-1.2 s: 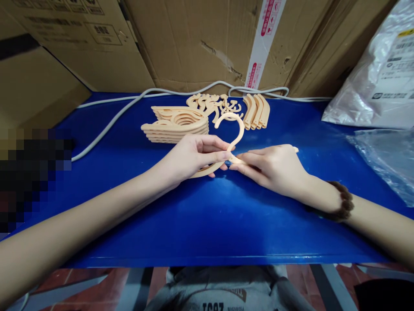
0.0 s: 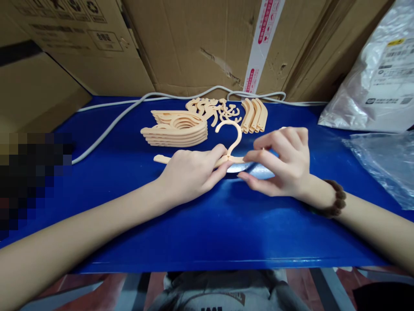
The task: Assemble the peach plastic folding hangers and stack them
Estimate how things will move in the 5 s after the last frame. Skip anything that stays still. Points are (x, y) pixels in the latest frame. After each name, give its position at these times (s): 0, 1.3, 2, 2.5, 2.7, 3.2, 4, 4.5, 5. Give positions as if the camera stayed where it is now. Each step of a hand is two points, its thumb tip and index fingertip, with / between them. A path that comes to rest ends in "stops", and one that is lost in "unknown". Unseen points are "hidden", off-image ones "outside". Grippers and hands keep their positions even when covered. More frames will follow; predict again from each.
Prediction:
peach plastic folding hanger: (230, 155) (243, 162) (242, 160) (240, 150) (240, 150) (253, 147) (255, 147) (256, 147) (258, 144)
small curved peach hanger extension: hidden hidden hidden hidden (192, 101) (191, 93) (229, 153) (222, 153) (218, 157)
left hand: (229, 162)/(220, 162) (239, 187)/(227, 182) (227, 144)/(227, 140) (197, 98)/(186, 101) (200, 98)/(189, 103) (197, 93)/(190, 96) (226, 156)/(224, 156) (223, 154)/(222, 165) (222, 158)/(209, 171)
right hand: (238, 174)/(247, 160) (247, 156)/(240, 157) (245, 149)/(239, 149) (232, 172)/(232, 169) (233, 171)/(234, 171) (234, 171)/(232, 168) (232, 174)/(238, 169) (236, 169)/(238, 167) (232, 171)/(236, 163)

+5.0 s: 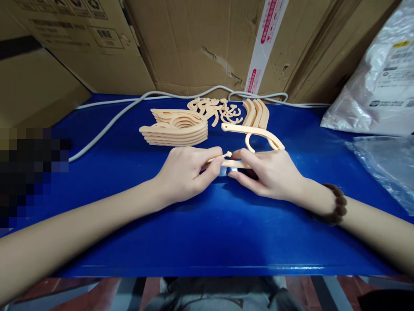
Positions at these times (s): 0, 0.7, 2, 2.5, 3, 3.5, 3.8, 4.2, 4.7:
peach plastic folding hanger: (260, 145) (259, 145) (256, 150) (255, 151) (257, 149) (257, 149) (256, 148) (255, 148) (251, 148)
small curved peach hanger extension: (219, 157) (217, 155) (220, 163) (220, 165) (220, 167) (219, 168) (219, 168) hidden hidden
left hand: (222, 159)/(209, 172) (218, 156)/(211, 167) (226, 166)/(205, 165) (225, 169)/(206, 168) (222, 169)/(206, 170) (221, 170)/(206, 171) (221, 170)/(206, 171) (222, 177)/(206, 175) (224, 174)/(214, 174)
right hand: (233, 172)/(236, 164) (233, 168)/(234, 163) (234, 171)/(239, 172) (234, 174)/(240, 174) (233, 173)/(243, 172) (233, 174)/(239, 171) (233, 175)/(238, 170) (233, 177)/(234, 171) (234, 175)/(234, 167)

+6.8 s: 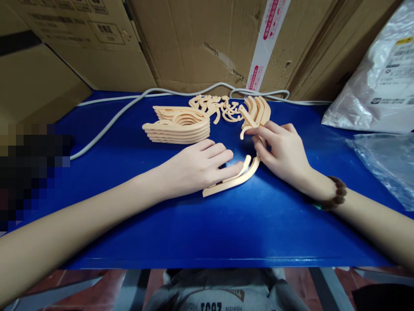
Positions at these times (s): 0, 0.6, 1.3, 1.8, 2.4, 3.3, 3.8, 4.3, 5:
peach plastic folding hanger: (251, 155) (250, 158) (248, 158) (242, 165) (236, 166) (222, 164) stops
small curved peach hanger extension: (236, 175) (219, 183) (224, 179) (225, 153) (227, 157) (229, 157) (229, 154) (230, 153) hidden
left hand: (226, 165)/(239, 165) (228, 168)/(232, 164) (232, 195)/(227, 174) (226, 166)/(227, 166) (228, 162)/(226, 152) (220, 157)/(215, 157) (218, 153)/(213, 156) (222, 155)/(218, 154) (235, 177)/(235, 170)
right hand: (256, 139)/(245, 135) (252, 141)/(245, 138) (254, 142)/(249, 142) (250, 158)/(255, 166) (239, 163)/(247, 169) (238, 162)/(245, 166) (237, 166)/(243, 168) (233, 113)/(232, 109) (218, 96)/(220, 101)

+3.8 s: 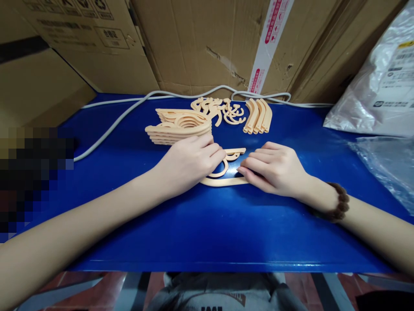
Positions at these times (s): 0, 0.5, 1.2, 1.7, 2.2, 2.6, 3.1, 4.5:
peach plastic folding hanger: (221, 168) (221, 169) (222, 168) (221, 167) (221, 167) (221, 163) (221, 160) (221, 159)
small curved peach hanger extension: hidden hidden hidden (233, 89) (268, 153) (257, 157) (257, 159) (261, 165)
left hand: (220, 155)/(215, 159) (223, 158)/(220, 157) (236, 180)/(237, 173) (241, 189)/(246, 178) (238, 186)/(235, 183) (240, 181)/(236, 177) (238, 177)/(233, 176) (239, 174)/(231, 175)
right hand: (239, 168)/(245, 171) (234, 116)/(233, 112) (220, 99)/(222, 103) (235, 90)/(236, 89) (261, 142)/(263, 154) (255, 161)/(255, 167) (258, 160)/(254, 165) (257, 171)/(257, 174)

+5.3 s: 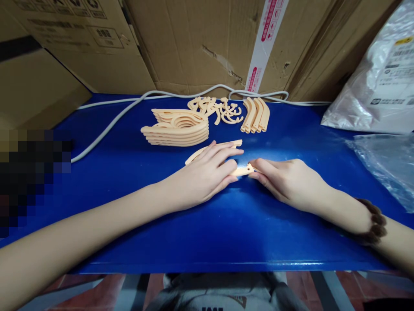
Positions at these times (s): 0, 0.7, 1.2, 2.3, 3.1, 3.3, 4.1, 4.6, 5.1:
peach plastic folding hanger: (217, 159) (218, 160) (218, 162) (219, 166) (221, 169) (225, 173) stops
small curved peach hanger extension: hidden hidden hidden hidden (241, 159) (241, 158) (230, 141) (229, 142) (233, 147)
small curved peach hanger extension: (255, 168) hidden hidden (264, 179) (264, 187) (266, 195) (259, 176) (239, 193) (239, 194)
left hand: (235, 177)/(234, 176) (235, 178)/(235, 178) (236, 179)/(236, 178) (235, 184)/(233, 183) (236, 188)/(233, 187) (239, 195)/(233, 188) (226, 166)/(235, 151) (225, 166)/(234, 150) (225, 172)/(237, 155)
right hand: (252, 176)/(254, 174) (253, 175)/(258, 172) (253, 175)/(259, 172) (251, 182)/(267, 184) (253, 188)/(269, 191) (248, 206)/(272, 197) (256, 210)/(258, 176) (252, 220)/(248, 195) (248, 209)/(241, 192)

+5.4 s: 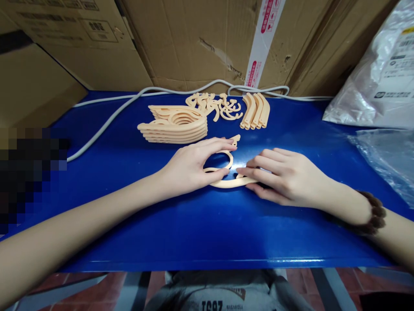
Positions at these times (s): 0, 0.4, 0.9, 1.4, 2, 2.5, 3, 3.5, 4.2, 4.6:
peach plastic folding hanger: (222, 165) (222, 162) (224, 165) (237, 175) (240, 173) (240, 160) (175, 93) (173, 109) (177, 112) (177, 112)
small curved peach hanger extension: (234, 144) (233, 146) (231, 152) (228, 161) (223, 176) (220, 167) (155, 102) hidden hidden hidden
small curved peach hanger extension: (240, 176) (236, 168) (234, 165) (246, 175) (229, 162) (241, 148) (172, 83) hidden hidden hidden
left hand: (227, 169)/(238, 150) (230, 168)/(238, 150) (220, 155)/(238, 149) (218, 159)/(239, 149) (231, 192)/(243, 143) (231, 178)/(244, 134) (172, 120)/(170, 57) (165, 123)/(168, 84) (167, 127)/(173, 88) (170, 123)/(171, 85)
right hand: (250, 184)/(241, 173) (248, 174)/(240, 165) (250, 171)/(241, 162) (250, 169)/(245, 155) (247, 200)/(231, 159) (264, 151)/(257, 142) (252, 172)/(243, 156) stops

